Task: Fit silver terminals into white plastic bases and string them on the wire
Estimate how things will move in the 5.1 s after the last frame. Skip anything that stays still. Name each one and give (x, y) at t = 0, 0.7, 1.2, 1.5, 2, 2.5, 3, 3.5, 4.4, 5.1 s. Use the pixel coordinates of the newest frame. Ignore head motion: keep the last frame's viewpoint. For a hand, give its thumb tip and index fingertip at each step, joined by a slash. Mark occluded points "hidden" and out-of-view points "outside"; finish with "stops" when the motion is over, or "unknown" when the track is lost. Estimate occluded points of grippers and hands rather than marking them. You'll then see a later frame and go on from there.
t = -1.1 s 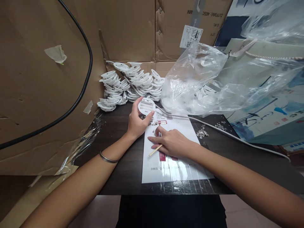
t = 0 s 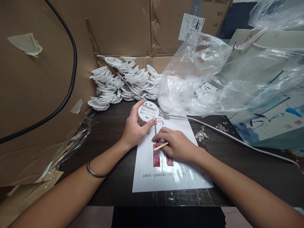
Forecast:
round white plastic base: (148, 111) (148, 111) (148, 111) (149, 112) (154, 117) (156, 119) (157, 120) (155, 124) (158, 129) (162, 136)
thin wooden stick: (161, 146) (161, 146) (161, 146) (165, 147) (168, 142) (182, 129) (188, 125) (190, 125) (194, 125) (194, 126)
small silver terminal: hidden hidden hidden hidden (160, 145) (165, 128) (167, 124) (167, 122) (171, 120) (167, 122)
left hand: (154, 120)/(145, 101) (155, 119)/(146, 101) (155, 119)/(146, 100) (156, 120)/(147, 101) (158, 127)/(154, 106) (164, 130)/(157, 107) (164, 130)/(158, 110) (159, 121)/(157, 118) (163, 128)/(163, 122) (163, 128)/(169, 125)
right hand: (162, 144)/(154, 143) (164, 145)/(158, 147) (164, 146)/(159, 148) (165, 147)/(161, 149) (164, 144)/(166, 148) (167, 129)/(167, 128) (170, 126)/(166, 126) (170, 124)/(167, 124) (173, 122)/(170, 122) (170, 124)/(168, 123)

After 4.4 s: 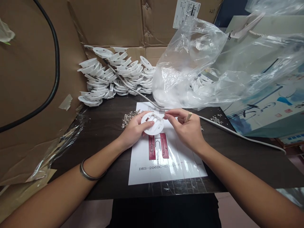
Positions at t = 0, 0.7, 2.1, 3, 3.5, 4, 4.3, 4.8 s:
round white plastic base: (152, 124) (156, 130) (156, 128) (155, 130) (153, 130) (152, 128) (151, 127) (157, 121)
thin wooden stick: (188, 118) (187, 118) (181, 120) (176, 122) (173, 124) (158, 120) (157, 119) (162, 113)
small silver terminal: (164, 113) (161, 115) (159, 119) (158, 121) hidden hidden hidden hidden
left hand: (157, 122)/(157, 116) (157, 121)/(164, 119) (157, 121)/(165, 115) (158, 122)/(164, 122) (157, 120)/(160, 124) (153, 118)/(157, 121) (151, 117)/(155, 120) (156, 108)/(158, 116)
right hand: (167, 115)/(164, 115) (164, 118)/(162, 117) (160, 122)/(161, 122) (160, 122)/(162, 123) (156, 127)/(160, 124) (160, 120)/(166, 131) (160, 120)/(164, 130) (164, 115)/(165, 126)

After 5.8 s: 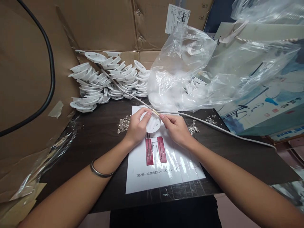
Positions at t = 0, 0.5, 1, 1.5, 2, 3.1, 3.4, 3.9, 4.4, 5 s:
thin wooden stick: (157, 114) (157, 116) (157, 117) (158, 117) (163, 112) (167, 113) (163, 113) (159, 118) stops
left hand: (151, 112)/(154, 116) (153, 114)/(155, 118) (152, 113)/(154, 118) (152, 114)/(155, 117) (155, 117)/(157, 118) (157, 119)/(160, 119) (156, 118)/(158, 118) stops
right hand: (160, 115)/(163, 128) (159, 117)/(164, 131) (159, 118)/(152, 119) (160, 119)/(153, 120) (161, 115)/(160, 122) (158, 120)/(160, 120) (166, 112)/(168, 128) (160, 118)/(170, 134) (159, 121)/(167, 136) (159, 119)/(166, 137)

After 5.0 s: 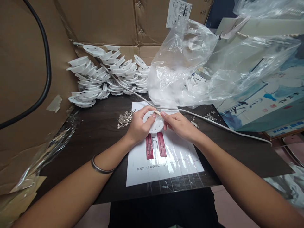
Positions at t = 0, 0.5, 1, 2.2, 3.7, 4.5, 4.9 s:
thin wooden stick: (159, 113) (158, 113) (158, 113) (188, 111) (176, 113) (173, 118) (178, 109)
small silver terminal: hidden hidden hidden hidden (173, 124) (171, 125) (163, 112)
right hand: (159, 114)/(166, 131) (159, 114)/(166, 131) (159, 114)/(166, 129) (191, 122)/(188, 123) (177, 121)/(173, 122) (174, 124)/(171, 126) (166, 115)/(163, 113)

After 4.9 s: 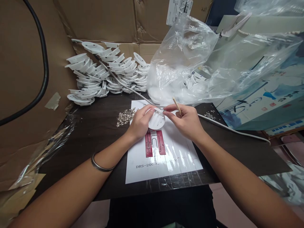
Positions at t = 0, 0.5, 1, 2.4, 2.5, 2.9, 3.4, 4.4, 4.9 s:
thin wooden stick: (178, 107) (176, 107) (174, 109) (176, 108) (177, 107) (177, 106) (174, 108) (176, 106) (172, 104)
left hand: (155, 108)/(160, 112) (158, 110)/(159, 113) (161, 113)/(161, 114) (159, 110)/(159, 113) (159, 110)/(160, 114) (160, 112)/(161, 114) (159, 111)/(161, 115) (162, 114)/(161, 114) (159, 109)/(158, 111)
right hand: (165, 113)/(163, 111) (163, 114)/(165, 116) (163, 116)/(165, 118) (162, 114)/(163, 115) (161, 115)/(164, 116) (162, 116)/(166, 115) (163, 116)/(164, 118) (159, 117)/(165, 117) (167, 104)/(164, 115)

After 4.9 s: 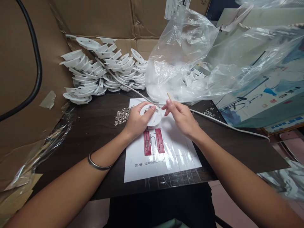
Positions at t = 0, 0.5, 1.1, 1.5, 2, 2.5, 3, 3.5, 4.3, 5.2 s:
thin wooden stick: (171, 101) (159, 109) (159, 110) (159, 110) (159, 108) (184, 102) (180, 104) (180, 103) (180, 104) (178, 107)
right hand: (165, 102)/(162, 113) (161, 109)/(164, 120) (159, 111)/(162, 122) (159, 112)/(158, 122) (159, 111)/(157, 117) (174, 95)/(168, 108) (163, 104)/(165, 108) (164, 103)/(164, 110) (163, 104)/(163, 110) (160, 108)/(161, 113)

